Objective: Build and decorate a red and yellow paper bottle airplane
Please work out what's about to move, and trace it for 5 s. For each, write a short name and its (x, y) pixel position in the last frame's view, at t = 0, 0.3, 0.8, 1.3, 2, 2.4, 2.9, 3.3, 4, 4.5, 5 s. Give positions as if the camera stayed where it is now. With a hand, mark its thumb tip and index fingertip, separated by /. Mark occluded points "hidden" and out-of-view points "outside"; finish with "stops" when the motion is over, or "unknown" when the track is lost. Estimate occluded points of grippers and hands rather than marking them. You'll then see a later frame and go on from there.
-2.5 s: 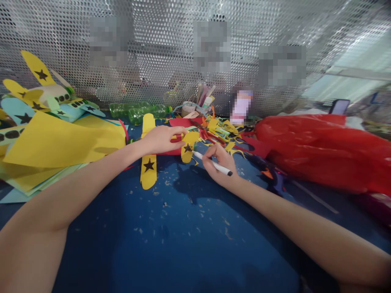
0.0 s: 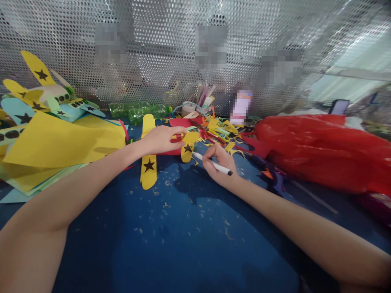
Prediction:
white marker with black end: (211, 163) (215, 162) (211, 161) (212, 161) (212, 161) (212, 161) (212, 161) (212, 161) (221, 149) (213, 148) (222, 145)
left hand: (184, 143)/(185, 134) (185, 143)/(185, 134) (185, 143)/(185, 133) (184, 143)/(185, 134) (185, 143)/(185, 135) (184, 144)/(185, 134) (184, 143)/(184, 134) (184, 143)/(185, 134) (175, 106)/(175, 115) (155, 123)/(145, 129) (151, 152)/(149, 140)
right hand: (204, 157)/(209, 160) (207, 155)/(212, 157) (203, 155)/(208, 157) (204, 154)/(208, 157) (203, 155)/(208, 157) (204, 155)/(209, 157) (204, 155)/(208, 157) (205, 155)/(209, 157) (213, 138)/(207, 144) (202, 145)/(202, 144) (214, 138)/(211, 140)

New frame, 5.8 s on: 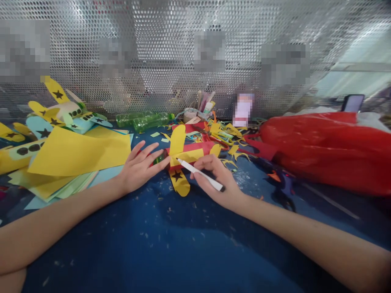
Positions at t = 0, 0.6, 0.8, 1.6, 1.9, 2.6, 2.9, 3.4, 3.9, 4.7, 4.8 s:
white marker with black end: (201, 175) (203, 174) (203, 177) (202, 174) (198, 174) (200, 180) (205, 178) (204, 176) (203, 174) (208, 169) (207, 168)
right hand: (195, 173)/(196, 171) (198, 170)/(201, 171) (198, 172)/(201, 174) (197, 170)/(202, 174) (194, 172)/(197, 174) (194, 175)/(199, 180) (200, 172)/(205, 176) (200, 170)/(206, 175) (196, 170)/(202, 172) (205, 162)/(210, 168) (203, 163)/(209, 169)

